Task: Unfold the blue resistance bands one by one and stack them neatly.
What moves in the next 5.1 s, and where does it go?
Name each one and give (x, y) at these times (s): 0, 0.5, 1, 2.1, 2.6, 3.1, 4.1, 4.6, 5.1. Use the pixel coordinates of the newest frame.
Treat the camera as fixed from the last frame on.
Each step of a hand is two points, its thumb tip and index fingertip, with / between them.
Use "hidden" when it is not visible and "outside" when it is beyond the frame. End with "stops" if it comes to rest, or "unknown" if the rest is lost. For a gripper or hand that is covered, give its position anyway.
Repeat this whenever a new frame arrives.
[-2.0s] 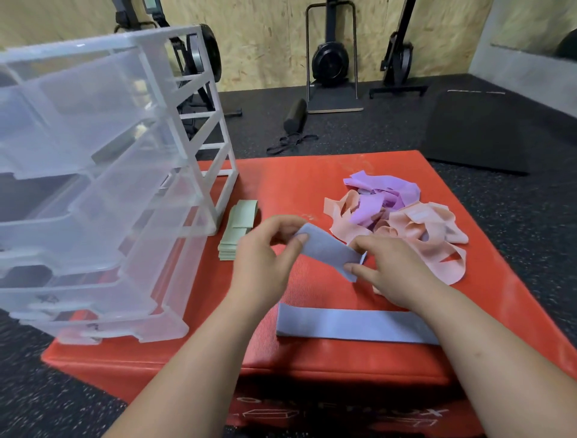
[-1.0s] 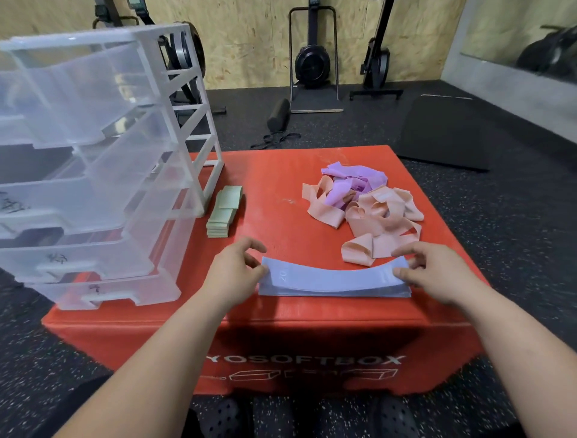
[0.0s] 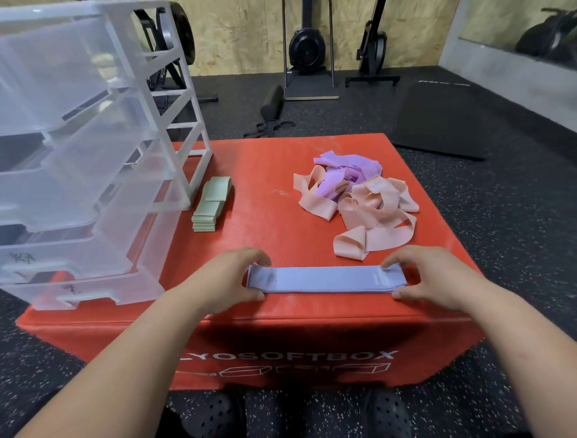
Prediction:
blue resistance band: hidden hidden hidden (402, 180) (380, 210) (327, 221) (315, 226) (297, 226) (292, 201)
left hand: (263, 297)/(268, 265) (260, 293)/(264, 271) (298, 260)/(293, 240) (309, 227)/(308, 215) (319, 222)/(321, 211) (317, 205)/(315, 196) (296, 190)/(303, 197) (289, 199)/(291, 206) (237, 171)/(241, 175)
right hand: (396, 300)/(385, 271) (394, 299)/(386, 275) (377, 243)/(373, 223) (417, 154)/(423, 146) (376, 189)/(378, 175) (330, 220)/(324, 204) (310, 199)/(301, 193) (294, 220)/(288, 198) (324, 223)/(333, 222)

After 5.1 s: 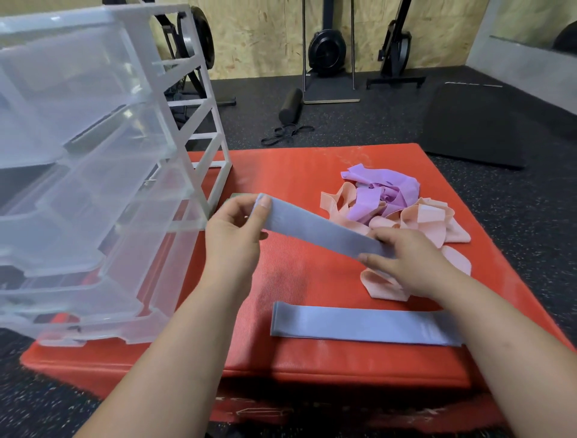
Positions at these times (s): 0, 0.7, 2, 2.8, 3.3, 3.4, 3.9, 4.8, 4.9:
blue resistance band: (325, 233) (365, 309) (365, 323) stops
blue resistance band: hidden hidden hidden hidden (388, 233) (388, 233) (388, 233) (392, 187) (386, 199)
bunch of pink resistance bands: (425, 235) (425, 235) (425, 235) (425, 235) (427, 247) (437, 245) (440, 237) stops
left hand: (264, 200)/(267, 204) (279, 278)/(273, 280) (291, 338)/(299, 305) (332, 300)/(326, 267) (340, 274)/(334, 254) (341, 270)/(335, 252) (344, 275)/(340, 258) (337, 265)/(336, 249) (338, 262)/(336, 247)
right hand: (362, 258)/(373, 259) (452, 306)/(446, 287) (444, 352)/(430, 316) (414, 267)/(408, 244) (438, 247)/(425, 238) (454, 245)/(439, 235) (395, 238)/(392, 230) (411, 186)/(407, 177) (408, 197)/(400, 183)

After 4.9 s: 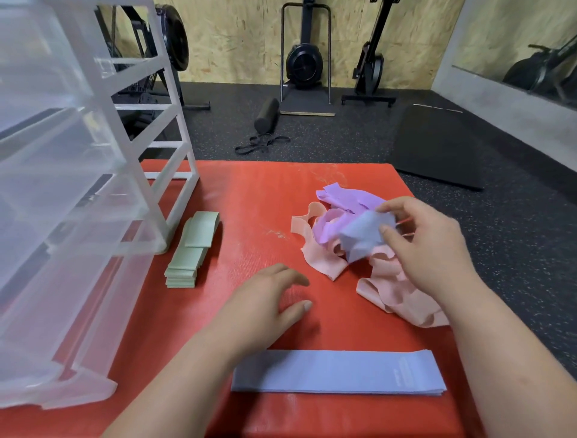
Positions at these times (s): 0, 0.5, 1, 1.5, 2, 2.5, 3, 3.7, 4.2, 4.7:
blue resistance band: (364, 234) (341, 259) (326, 278) (320, 276) (330, 306) (337, 322) (350, 365) (339, 386) (339, 368) (339, 370)
left hand: (311, 300)/(309, 282) (314, 270)/(312, 244) (309, 273)/(311, 266) (304, 280)/(303, 278) (280, 292)/(287, 289) (248, 303)/(251, 306) (240, 328)/(249, 329) (226, 358)/(235, 346) (235, 352)/(235, 344) (241, 351)/(242, 341)
right hand: (387, 230)/(379, 215) (345, 252)/(340, 233) (326, 285)/(325, 267) (330, 287)/(332, 282) (343, 304)/(338, 287) (387, 325)/(398, 324) (426, 397)/(406, 347) (439, 391)/(436, 360) (435, 358)/(436, 337) (424, 374)/(419, 349)

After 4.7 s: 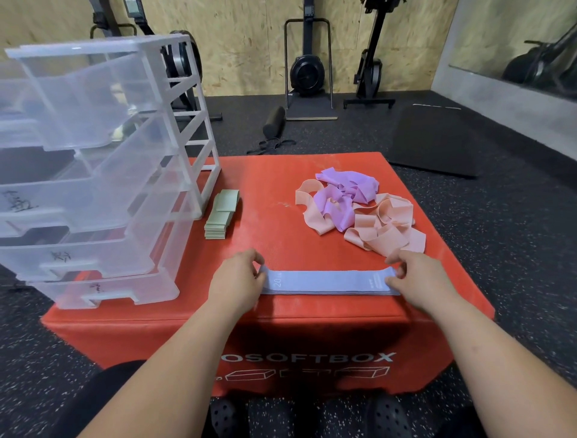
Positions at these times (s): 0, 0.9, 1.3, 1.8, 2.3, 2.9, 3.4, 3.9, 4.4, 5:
blue resistance band: hidden hidden hidden hidden (341, 177) (336, 179) (349, 180) (329, 225) (306, 227) (299, 241)
left hand: (262, 266)/(263, 261) (278, 291)/(277, 265) (299, 261)/(293, 238) (301, 237)/(295, 220) (302, 231)/(296, 216) (307, 234)/(302, 219) (308, 222)/(305, 209) (309, 226)/(308, 213) (297, 231)/(301, 227) (289, 227)/(292, 232)
right hand: (390, 283)/(387, 267) (380, 298)/(377, 277) (351, 253)/(351, 238) (336, 180)/(327, 180) (349, 177)/(340, 175) (346, 178)/(346, 174) (358, 188)/(348, 172) (325, 237)/(321, 205) (306, 239)/(303, 224) (306, 241)/(300, 231)

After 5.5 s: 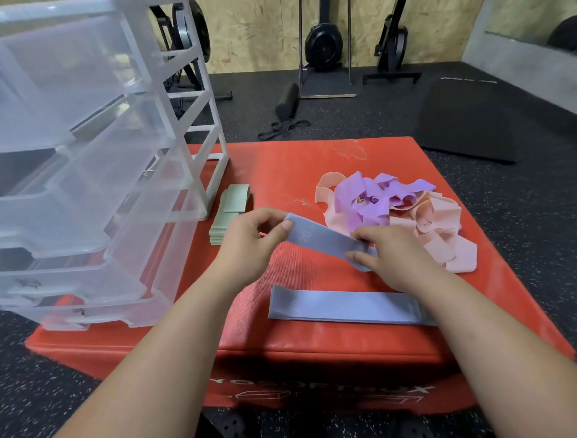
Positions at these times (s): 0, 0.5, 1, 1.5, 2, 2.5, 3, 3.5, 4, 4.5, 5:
stack of blue resistance bands: (353, 307) (353, 307) (353, 307) (353, 307) (353, 307) (353, 307) (353, 307) (353, 307) (353, 307) (353, 307) (369, 309)
blue resistance band: (329, 241) (348, 256) (359, 298) (358, 304) (357, 304) (358, 304) (365, 305) (357, 305) (357, 305) (357, 305) (369, 306)
bunch of pink resistance bands: (432, 231) (432, 231) (432, 231) (432, 231) (432, 231) (432, 231) (432, 231) (432, 231) (417, 236) (428, 237) (428, 237)
bunch of purple resistance bands: (378, 198) (378, 198) (378, 198) (378, 198) (378, 198) (378, 198) (378, 198) (378, 198) (393, 187) (402, 197) (402, 197)
left hand: (287, 223)/(292, 227) (259, 242)/(260, 245) (274, 280)/(275, 269) (281, 286)/(281, 280) (291, 319)/(298, 284) (290, 319)/(297, 282) (325, 312)/(327, 288) (329, 278)/(328, 258) (310, 255)/(308, 239) (327, 286)/(328, 260) (337, 307)/(342, 297)
right hand: (349, 254)/(356, 251) (416, 262)/(417, 256) (435, 290)/(434, 274) (422, 306)/(423, 291) (419, 332)/(405, 294) (425, 332)/(409, 290) (433, 310)/(436, 291) (382, 253)/(381, 229) (394, 217)/(399, 207) (422, 268)/(418, 243) (431, 320)/(456, 323)

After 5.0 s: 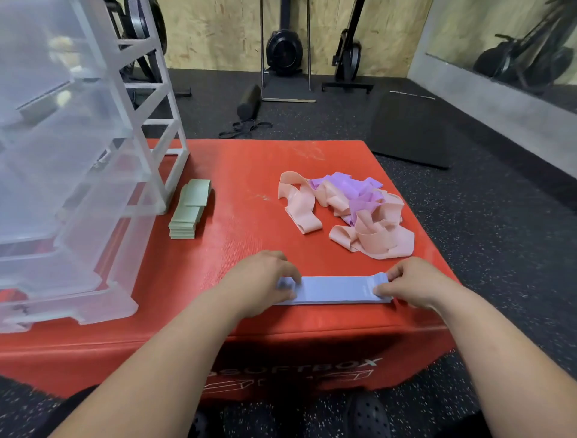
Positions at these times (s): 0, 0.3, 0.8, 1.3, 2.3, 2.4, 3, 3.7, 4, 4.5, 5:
stack of blue resistance bands: (325, 291) (329, 289) (278, 288) (270, 284) (265, 289) (262, 290) (257, 256) (234, 213) stops
left hand: (296, 290)/(300, 281) (294, 288)/(303, 274) (286, 240)/(280, 258) (241, 265)/(241, 266) (224, 281)/(229, 268) (222, 281)/(234, 262) (229, 277)/(232, 256) (223, 221)/(225, 207) (232, 217)/(232, 207) (232, 218)/(232, 213) (232, 212)/(234, 215)
right hand: (377, 297)/(396, 298) (374, 280)/(378, 266) (276, 278)/(292, 234) (290, 304)/(282, 257) (281, 287)/(295, 272) (278, 289)/(297, 286) (265, 240)/(264, 219) (235, 198)/(233, 185) (237, 199)/(234, 186) (238, 197)/(237, 186) (244, 194)/(241, 186)

